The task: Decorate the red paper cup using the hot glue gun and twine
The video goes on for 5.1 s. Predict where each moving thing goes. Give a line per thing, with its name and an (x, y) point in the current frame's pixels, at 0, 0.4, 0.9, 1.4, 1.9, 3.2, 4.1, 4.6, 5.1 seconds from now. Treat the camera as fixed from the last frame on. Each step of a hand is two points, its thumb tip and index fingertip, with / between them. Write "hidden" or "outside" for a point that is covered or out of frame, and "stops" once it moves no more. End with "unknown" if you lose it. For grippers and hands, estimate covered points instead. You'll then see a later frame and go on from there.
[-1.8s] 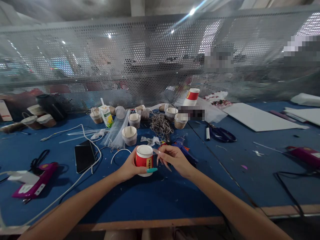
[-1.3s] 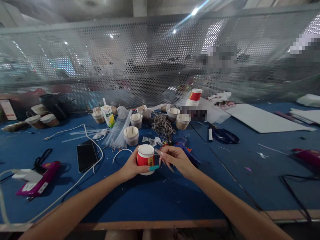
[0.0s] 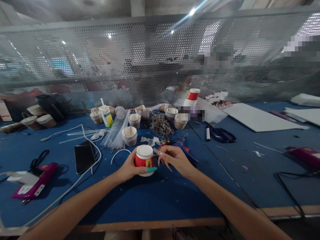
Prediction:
red and white paper cup: (145, 161) (146, 161) (147, 161) (147, 161) (148, 162) (147, 164) (148, 166) (148, 167) (148, 170)
left hand: (150, 170)/(147, 152) (150, 171)/(148, 150) (150, 171)/(148, 150) (150, 171)/(149, 150) (148, 171)/(150, 150) (146, 170)/(148, 152) (147, 177)/(149, 155) (146, 178)/(150, 155) (144, 181)/(151, 156)

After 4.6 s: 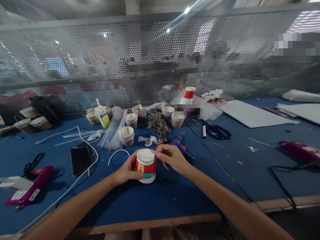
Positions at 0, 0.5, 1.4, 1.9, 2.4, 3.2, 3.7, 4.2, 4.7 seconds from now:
red and white paper cup: (146, 166) (146, 169) (147, 170) (147, 170) (147, 170) (140, 155) (137, 152) (145, 153) (151, 158)
left hand: (144, 177)/(148, 154) (142, 180)/(149, 156) (143, 181)/(148, 157) (142, 180)/(149, 157) (142, 181)/(149, 156) (146, 166)/(140, 144) (145, 160)/(136, 143) (143, 157)/(140, 141) (135, 148)/(137, 146)
right hand: (155, 153)/(158, 157) (155, 154)/(159, 159) (156, 153)/(158, 157) (156, 151)/(158, 153) (157, 150)/(160, 151) (158, 142)/(159, 146) (163, 154)/(166, 162) (144, 166)/(147, 153) (150, 161)/(145, 153)

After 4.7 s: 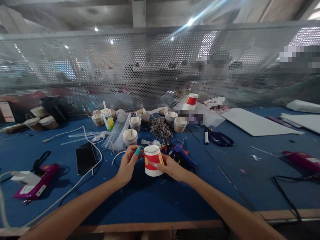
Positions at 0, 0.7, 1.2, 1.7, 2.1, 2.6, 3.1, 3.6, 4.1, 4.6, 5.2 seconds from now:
red and white paper cup: (153, 161) (155, 159) (164, 150) (161, 151) (160, 151) (160, 149) (163, 146) (163, 146) (161, 147) (161, 148) (151, 153)
left hand: (138, 151)/(140, 148) (129, 139)/(125, 149) (139, 153)/(136, 160) (140, 152)/(134, 160) (140, 155)/(139, 156) (140, 155)/(138, 147) (144, 158)/(139, 146) (145, 161)/(143, 154) (144, 160)/(143, 158) (141, 156)/(142, 159) (155, 173)/(147, 145)
right hand: (152, 164)/(147, 156) (156, 154)/(150, 163) (169, 145)/(155, 156) (165, 147)/(154, 156) (164, 148)/(152, 152) (164, 146)/(156, 155) (167, 142)/(158, 157) (166, 143)/(156, 156) (164, 144)/(156, 157) (164, 144)/(155, 159) (147, 166)/(153, 150)

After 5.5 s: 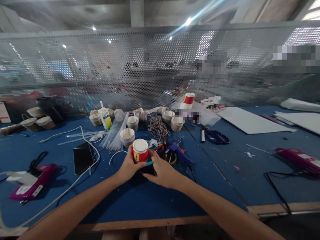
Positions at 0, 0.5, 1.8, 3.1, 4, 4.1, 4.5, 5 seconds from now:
red and white paper cup: (141, 151) (129, 146) (136, 162) (137, 152) (139, 158) stops
blue hot glue gun: (178, 151) (175, 146) (182, 140) (168, 139) (171, 140) (172, 140) (173, 143) (169, 143)
left hand: (148, 162)/(139, 143) (137, 151)/(127, 139) (134, 171)/(148, 154) (138, 156)/(142, 150) (142, 167)/(143, 152) (143, 168)/(144, 152) (142, 167)/(143, 153) (144, 163)/(144, 149)
right hand: (145, 174)/(144, 150) (168, 148)/(175, 142) (176, 137)/(177, 133) (160, 144)/(162, 153) (161, 141)/(164, 147) (161, 141)/(165, 148) (162, 140)/(164, 148) (162, 142)/(161, 149)

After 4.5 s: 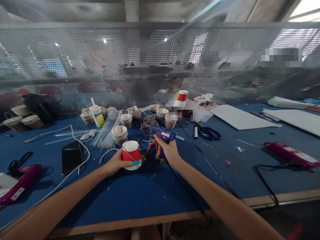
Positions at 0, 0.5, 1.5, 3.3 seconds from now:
red and white paper cup: (131, 155) (133, 153) (137, 147) (135, 146)
blue hot glue gun: (165, 136) (162, 136) (159, 138) (165, 151)
strand of twine: (131, 156) (132, 153) (137, 149) (138, 148)
left hand: (134, 164)/(135, 149) (136, 159)/(137, 145) (142, 156)/(139, 144) (141, 154)/(138, 142)
right hand: (154, 135)/(156, 143) (155, 137)/(154, 145) (153, 142)/(153, 150) (155, 153)/(157, 158)

